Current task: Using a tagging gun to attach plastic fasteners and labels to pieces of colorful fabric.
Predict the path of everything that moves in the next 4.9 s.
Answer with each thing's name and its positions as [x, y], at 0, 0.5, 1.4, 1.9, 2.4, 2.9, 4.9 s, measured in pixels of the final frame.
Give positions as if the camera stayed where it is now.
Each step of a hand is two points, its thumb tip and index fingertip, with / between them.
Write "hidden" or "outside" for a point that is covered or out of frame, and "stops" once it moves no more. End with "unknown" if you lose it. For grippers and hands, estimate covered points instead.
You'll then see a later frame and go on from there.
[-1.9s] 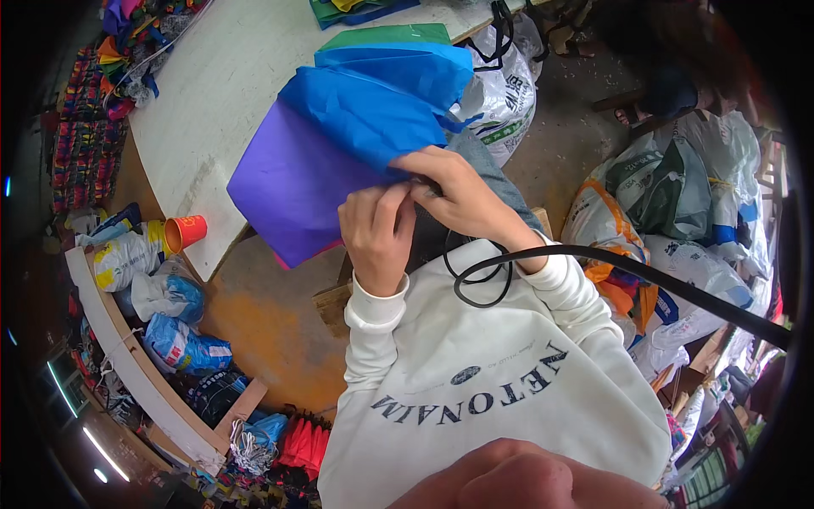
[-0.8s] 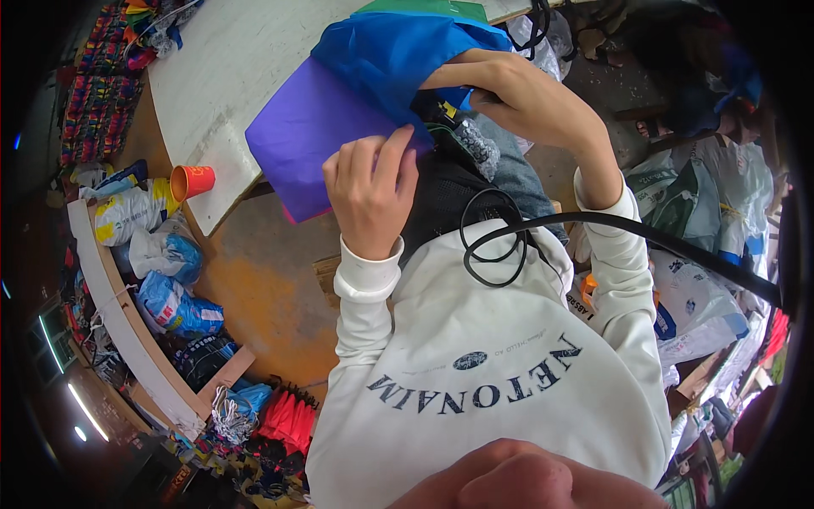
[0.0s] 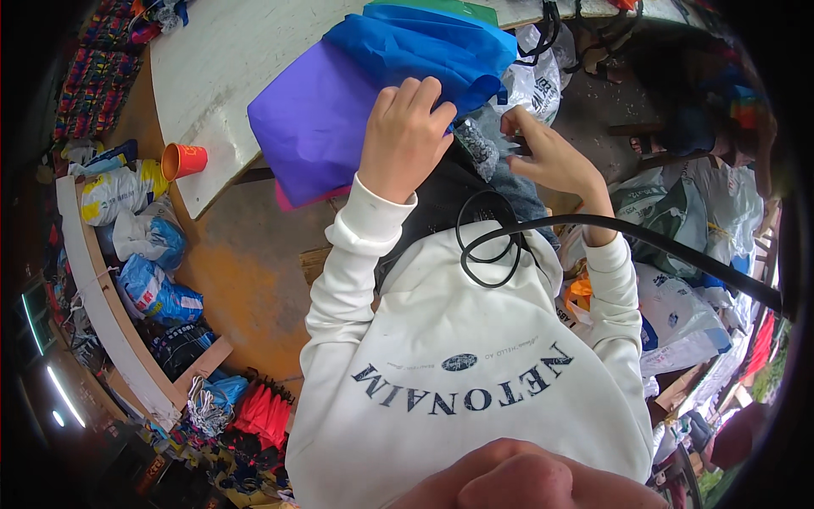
multicolored umbrella canopy fabric: [371, 80] [384, 75] [383, 65] [385, 64] [383, 64] [382, 64] hidden
small black thread snips: [519, 143] [506, 131] [515, 109] [508, 105] [511, 104] [517, 102] [507, 99]
left hand: [442, 129]/[452, 115] [440, 126]/[457, 122] [440, 71]/[461, 60] [445, 69]/[465, 57] stops
right hand: [512, 154]/[505, 128] [494, 138]/[501, 121] [500, 112]/[508, 98] [492, 107]/[501, 99] [494, 105]/[503, 97] stops

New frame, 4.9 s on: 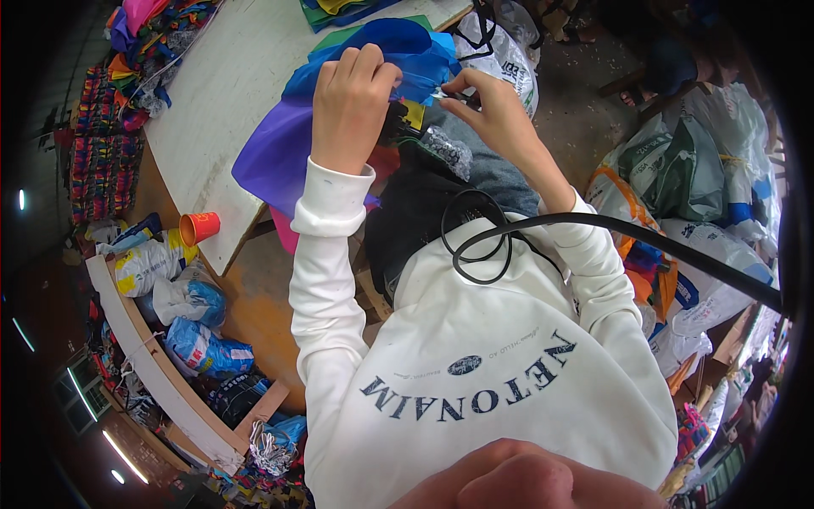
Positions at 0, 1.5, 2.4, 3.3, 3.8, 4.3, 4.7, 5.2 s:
multicolored umbrella canopy fabric: hidden [333, 105] [335, 105] [336, 119] [327, 132] [327, 138] stops
small black thread snips: [458, 97] [461, 88] [466, 83] [410, 177] [382, 196] [381, 204] [377, 217] [373, 216]
right hand: [444, 102]/[452, 92] [445, 94]/[451, 86] [448, 93]/[453, 85] [395, 199]/[385, 170] [366, 208]/[363, 195] [362, 214]/[363, 202] [362, 231]/[363, 206] [374, 237]/[363, 205]

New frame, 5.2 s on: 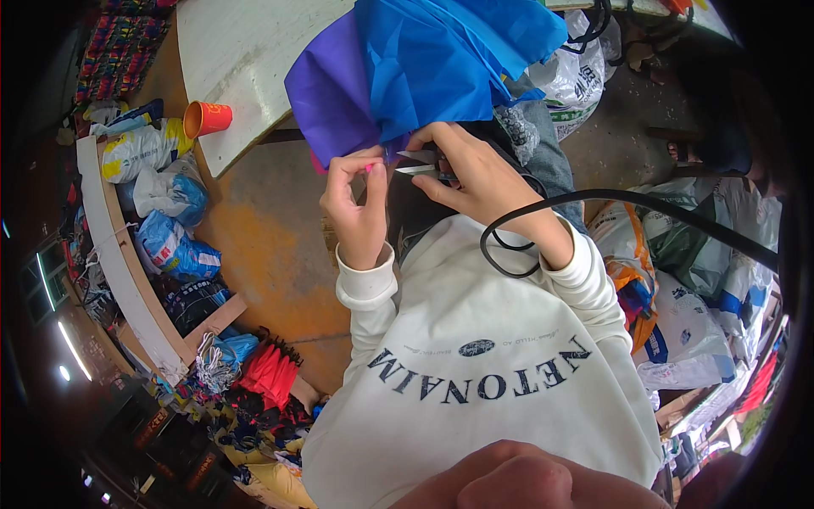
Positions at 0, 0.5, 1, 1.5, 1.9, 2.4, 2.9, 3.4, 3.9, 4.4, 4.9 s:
small black thread snips: [426, 164] [425, 162] [422, 162] [418, 163] [433, 149] [441, 146] [440, 145] [471, 137] [477, 129] [456, 143] [442, 150]
tiny pink fabric scrap: [369, 168] [376, 168] [381, 168] [385, 171] [372, 176] [308, 185] hidden hidden hidden hidden hidden
left hand: [378, 162]/[374, 160] [385, 164]/[379, 162] [388, 164]/[384, 162] [391, 168]/[386, 164] [383, 173]/[388, 170] [322, 181]/[321, 173] [277, 197]/[266, 179] [413, 137]/[422, 128] [407, 154]/[416, 148] [389, 155]/[385, 158] [394, 157]/[389, 162]
right hand: [419, 186]/[420, 148] [422, 177]/[424, 154] [425, 173]/[424, 157] [422, 171]/[421, 159] [429, 164]/[431, 144] [429, 164]/[422, 130] [427, 160]/[420, 126] [456, 160]/[420, 116] [482, 139]/[447, 96] [447, 150]/[428, 124] [418, 151]/[420, 146]

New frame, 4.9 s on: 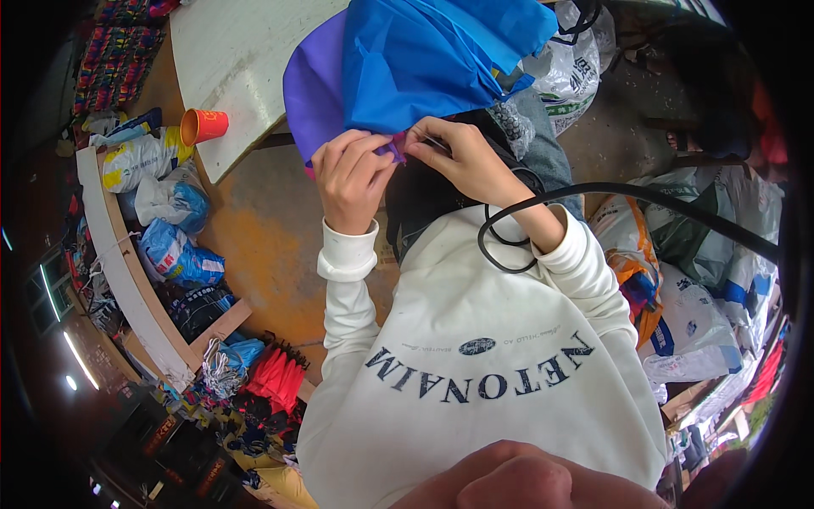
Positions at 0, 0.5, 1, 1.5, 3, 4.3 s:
small black thread snips: [436, 146] [437, 148] [428, 157] [421, 159] [422, 148] [448, 125]
left hand: [388, 156]/[384, 161] [398, 161]/[393, 159] [379, 156]/[377, 153] [376, 153]/[379, 148] [369, 181]/[366, 178] [396, 149]/[397, 143]
right hand: [412, 149]/[413, 143] [413, 150]/[415, 144] [414, 164]/[417, 141] [414, 173]/[415, 153] [407, 152]/[388, 134] [435, 124]/[428, 101]

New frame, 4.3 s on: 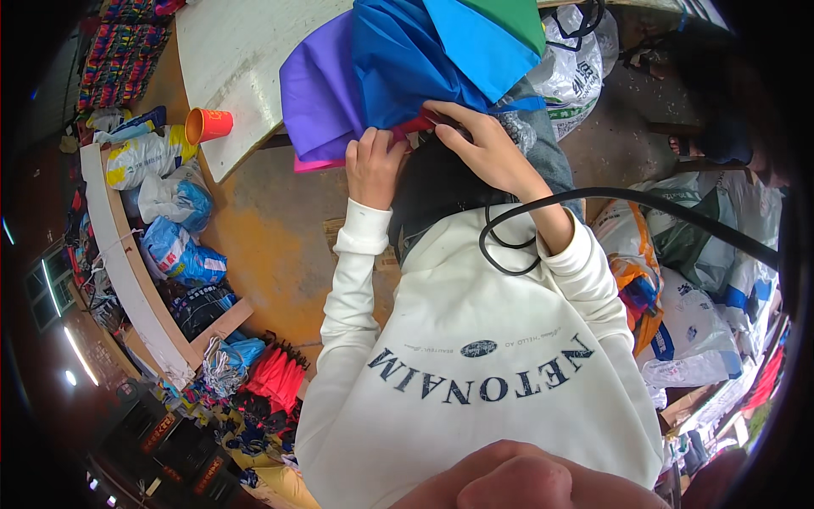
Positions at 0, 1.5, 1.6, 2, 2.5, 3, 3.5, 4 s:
small black thread snips: [450, 127] [426, 154] [427, 151] [426, 152] [425, 153] [425, 154] [422, 152] [445, 142]
right hand: [438, 127]/[431, 104] [424, 164]/[432, 145] [425, 163]/[432, 145] [423, 162]/[432, 146] [423, 162]/[431, 146] [423, 160]/[431, 147] [424, 158]/[431, 147] [445, 146]/[450, 133]

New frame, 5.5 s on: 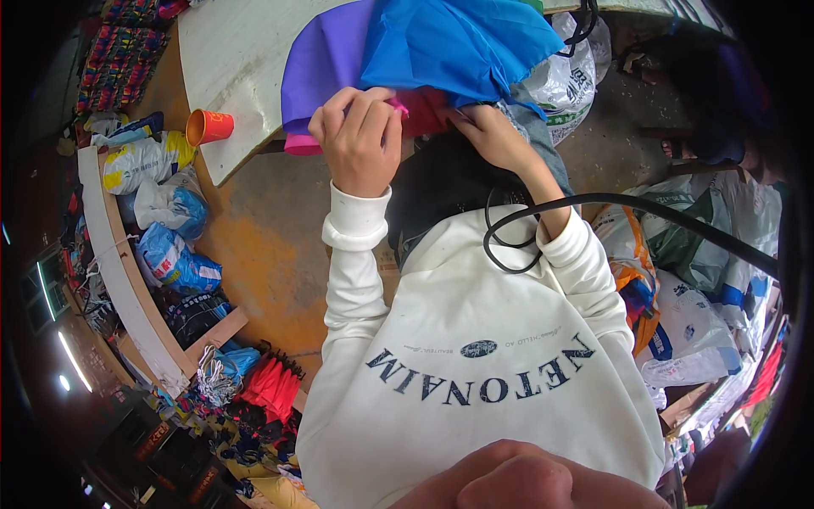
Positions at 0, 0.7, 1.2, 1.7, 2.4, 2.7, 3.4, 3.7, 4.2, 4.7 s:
small black thread snips: hidden [497, 118] [498, 119] [498, 118] [478, 126] [477, 126] [477, 127] [475, 125] [477, 124] [471, 128]
left hand: [396, 107]/[388, 114] [435, 130]/[433, 125] [428, 131]/[426, 129] [444, 131]/[437, 131] unknown
right hand: [451, 119]/[447, 108] [478, 102]/[449, 108] [480, 103]/[452, 106] [481, 102]/[454, 108] [463, 130]/[464, 119] [460, 132]/[461, 123] [462, 133]/[462, 126] [459, 131]/[459, 124] [463, 128]/[465, 119] [458, 136]/[459, 125]

